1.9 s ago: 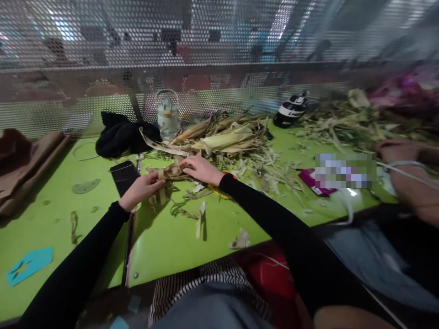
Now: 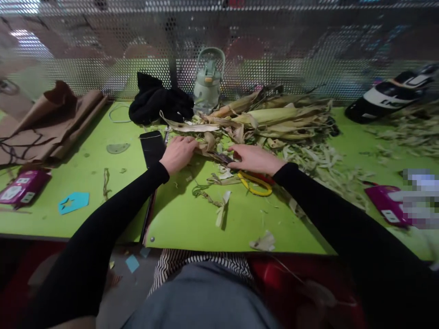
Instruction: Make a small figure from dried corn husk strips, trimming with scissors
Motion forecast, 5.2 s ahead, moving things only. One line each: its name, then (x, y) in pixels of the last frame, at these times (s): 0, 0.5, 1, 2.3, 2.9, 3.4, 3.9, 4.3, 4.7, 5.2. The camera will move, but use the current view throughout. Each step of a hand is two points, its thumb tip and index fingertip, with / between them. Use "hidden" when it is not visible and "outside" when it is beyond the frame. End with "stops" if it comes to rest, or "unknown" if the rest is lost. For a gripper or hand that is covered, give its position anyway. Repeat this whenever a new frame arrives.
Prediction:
red and yellow scissors: (248, 178) (258, 174) (256, 177) (278, 152) (278, 152) (278, 153) (279, 154) (251, 176) (248, 169) (244, 173)
brown dried corn husk bunch: (206, 143) (200, 120) (194, 131) (182, 135) (178, 144) stops
pale flat corn husk strip: hidden hidden hidden hidden (233, 157) (210, 145) (194, 135) (205, 133) (213, 134) (220, 135)
left hand: (191, 150)/(196, 150) (195, 132)/(197, 133) (189, 135)/(193, 133) (179, 131)/(174, 121) (231, 149)/(227, 155) (214, 143)/(213, 144) (209, 138)/(207, 139) (204, 132)/(206, 133) (210, 134)/(216, 137) (214, 137)/(219, 139)
right hand: (229, 162)/(228, 152) (232, 148)/(231, 149) (227, 150)/(223, 149) (258, 166)/(256, 172) (239, 158)/(238, 163) unknown

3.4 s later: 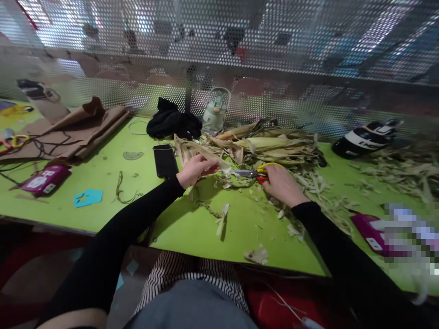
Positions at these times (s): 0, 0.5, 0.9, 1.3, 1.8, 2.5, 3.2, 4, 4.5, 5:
red and yellow scissors: (271, 174) (272, 175) (248, 191) (245, 185) (241, 187) (260, 193) (268, 194) (277, 194) stops
pale flat corn husk strip: (214, 161) (202, 151) (211, 150) (218, 152) (224, 153) (229, 153) (235, 170) (230, 173) (233, 177) (239, 186)
left hand: (217, 160)/(217, 160) (214, 155)/(212, 156) (210, 150)/(212, 151) (216, 152)/(221, 155) (218, 155)/(223, 157) (222, 167)/(223, 168) (226, 176)/(225, 179) (232, 180)/(227, 182) (232, 185)/(222, 185) (240, 190)/(235, 191)

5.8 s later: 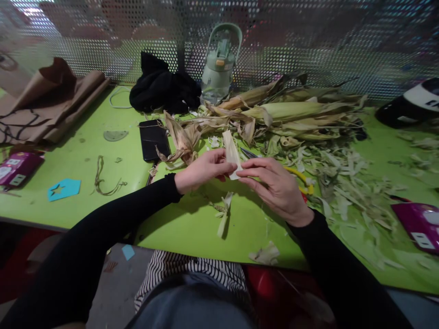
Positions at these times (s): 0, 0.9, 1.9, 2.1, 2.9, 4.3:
pale flat corn husk strip: (232, 154) (243, 148) (239, 149) (237, 150) (239, 165) (245, 175)
left hand: (238, 166)/(235, 165) (247, 173)/(245, 161) (248, 175)/(246, 163) (246, 174)/(245, 164) (244, 169)/(237, 175) (255, 181)/(238, 184)
right hand: (242, 178)/(236, 173) (248, 170)/(248, 171) (247, 171)/(247, 173) (246, 171)/(248, 173) (243, 172)/(246, 174) (250, 164)/(247, 172)

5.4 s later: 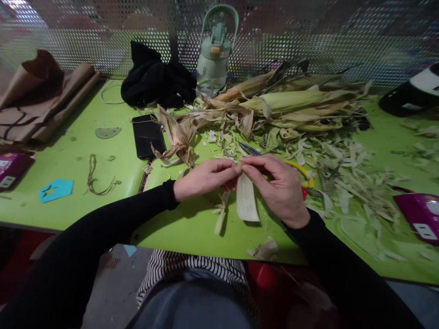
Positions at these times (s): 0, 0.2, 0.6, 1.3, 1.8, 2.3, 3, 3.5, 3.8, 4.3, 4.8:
pale flat corn husk strip: (246, 196) (250, 197) (242, 202) (239, 195) (234, 194) (238, 206) (239, 200) (236, 199) (236, 199) (235, 198) (245, 207)
left hand: (249, 170)/(237, 182) (242, 172)/(239, 181) (244, 167)/(241, 176) (251, 169)/(242, 173) (245, 170)/(239, 175) (244, 172)/(242, 176) (257, 172)/(246, 175) (253, 172)/(246, 177) (251, 174)/(247, 176) (247, 174)/(244, 178) (262, 176)/(247, 180)
right hand: (244, 165)/(239, 164) (243, 167)/(240, 166) (245, 169)/(241, 171) (246, 167)/(245, 164) (247, 168)/(245, 168) (247, 178)/(240, 177) (249, 173)/(249, 169) (247, 173)/(250, 171) (250, 173)/(249, 172) (250, 178)/(245, 176) (252, 177)/(249, 174)

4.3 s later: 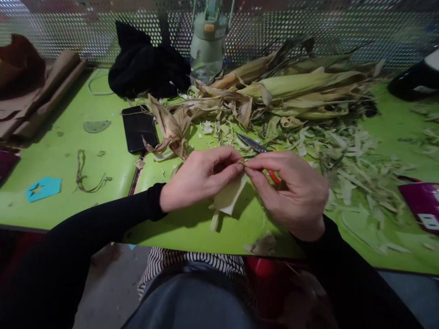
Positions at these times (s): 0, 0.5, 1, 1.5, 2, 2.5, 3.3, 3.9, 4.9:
pale flat corn husk strip: (231, 192) (241, 202) (234, 195) (230, 194) (230, 193) (233, 191) (235, 192) (242, 198) (242, 196)
left hand: (244, 166)/(241, 171) (259, 168)/(243, 173) (259, 166)/(245, 172) (252, 170)/(241, 175) (256, 168)/(245, 172) (253, 168)/(241, 173) (261, 172)/(244, 172) (272, 171)/(244, 179) (264, 174)/(249, 182)
right hand: (248, 170)/(241, 168) (250, 169)/(246, 166) (250, 166)/(250, 165) (246, 172)/(239, 171) (249, 173)/(243, 169) (249, 171)/(245, 169) (247, 173)/(245, 169) (247, 178)/(240, 164) (253, 172)/(247, 171)

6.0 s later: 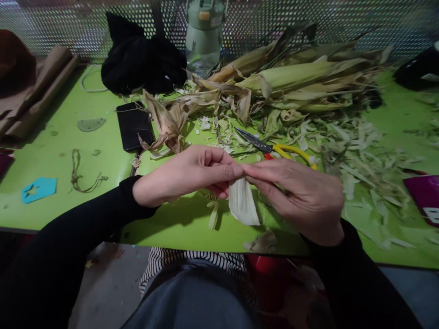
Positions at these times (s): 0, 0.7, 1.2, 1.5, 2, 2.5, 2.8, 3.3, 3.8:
pale flat corn husk strip: (243, 199) (234, 192) (236, 199) (234, 203) (237, 198) (233, 194) (234, 196) (233, 196) (232, 190)
left hand: (256, 170)/(240, 181) (249, 172)/(241, 168) (258, 179)/(240, 175) (254, 181)/(240, 176) (258, 179)/(246, 170) (265, 172)/(246, 168) (264, 170)/(241, 175) (258, 175)/(243, 174) (250, 173)/(244, 168)
right hand: (248, 175)/(236, 171) (247, 170)/(244, 166) (247, 174)/(241, 172) (244, 178)/(236, 172) (250, 173)/(244, 171) (251, 170)/(246, 165) (247, 172)/(241, 170) (245, 173)/(247, 172) (248, 172)/(247, 173)

